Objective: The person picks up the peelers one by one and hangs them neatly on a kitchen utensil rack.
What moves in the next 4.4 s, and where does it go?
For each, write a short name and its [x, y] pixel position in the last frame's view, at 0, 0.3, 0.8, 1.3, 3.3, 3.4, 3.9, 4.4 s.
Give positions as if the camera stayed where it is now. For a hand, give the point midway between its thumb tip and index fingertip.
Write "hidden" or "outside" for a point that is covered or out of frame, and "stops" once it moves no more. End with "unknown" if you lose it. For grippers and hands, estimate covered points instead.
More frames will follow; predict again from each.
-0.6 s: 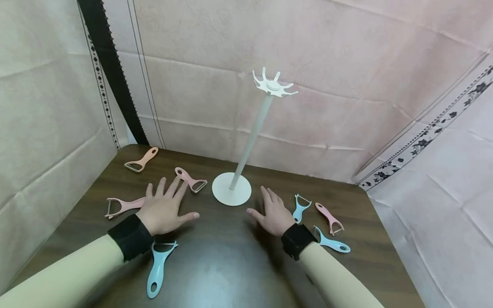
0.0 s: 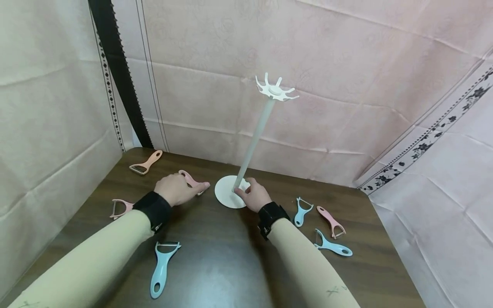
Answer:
pink peeler: [192, 181] [192, 181] [199, 185] [199, 185] hidden hidden [217, 149] [232, 117]
white utensil rack: [255, 140] [255, 140] [258, 144] stops
left hand: [196, 187] [196, 179] [193, 179] [193, 179] [190, 195] [189, 195] [210, 154] [227, 127]
right hand: [239, 185] [233, 185] [234, 189] [236, 195] stops

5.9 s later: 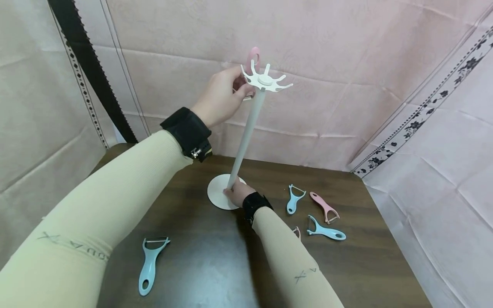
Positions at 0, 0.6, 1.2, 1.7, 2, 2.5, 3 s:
pink peeler: [253, 74] [260, 76] [254, 84] [255, 84] [255, 86] [261, 96] [261, 96]
left hand: [250, 86] [254, 90] [250, 93] [250, 92] [249, 97] [224, 123] [183, 165]

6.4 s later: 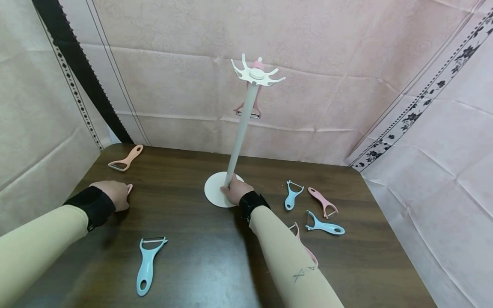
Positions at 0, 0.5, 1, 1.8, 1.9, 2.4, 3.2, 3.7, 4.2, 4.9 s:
pink peeler: [129, 189] [126, 186] [144, 173] [175, 120] [178, 116] [193, 97] [222, 71] [233, 62] [232, 73] [223, 72]
left hand: [122, 201] [122, 192] [144, 180] [171, 127] [174, 123] [191, 109] [217, 85] [227, 74] [223, 82] [216, 81]

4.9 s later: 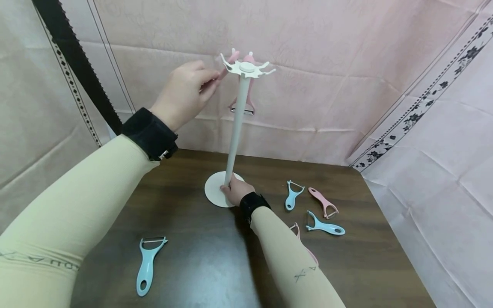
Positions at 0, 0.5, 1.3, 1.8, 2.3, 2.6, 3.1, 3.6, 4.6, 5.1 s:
pink peeler: [224, 71] [220, 71] [224, 80] stops
orange peeler: [128, 156] [128, 156] [128, 156] [128, 156] [128, 156] [128, 156] [128, 156] [132, 154] [133, 155] [138, 162]
left hand: [217, 80] [213, 82] [217, 96] [205, 100] [148, 111] [129, 131] [121, 149] [128, 154] [131, 169] [129, 170]

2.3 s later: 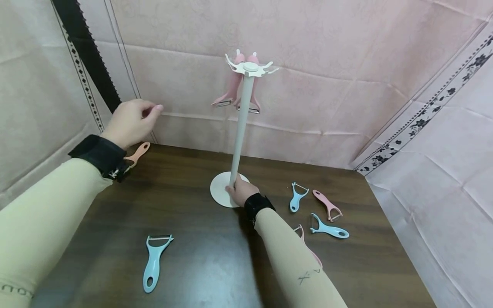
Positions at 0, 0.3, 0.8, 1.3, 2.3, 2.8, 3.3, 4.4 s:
orange peeler: [136, 157] [136, 157] [136, 157] [141, 152] [140, 154] [146, 160] [147, 164] [145, 167]
left hand: [160, 111] [139, 129] [130, 147] [136, 152] [138, 167] [137, 168] stops

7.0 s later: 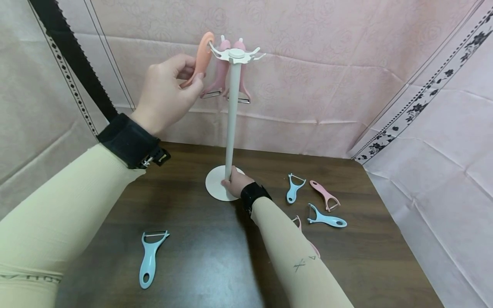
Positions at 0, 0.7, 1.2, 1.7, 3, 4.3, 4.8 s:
orange peeler: [200, 65] [201, 66] [203, 70] [204, 71] [213, 79] stops
light blue peeler: [150, 257] [150, 257] [150, 257] [150, 257] [150, 257] [153, 270] [163, 260]
left hand: [200, 73] [199, 77] [201, 82] [198, 80] [177, 194] [161, 246] [166, 251]

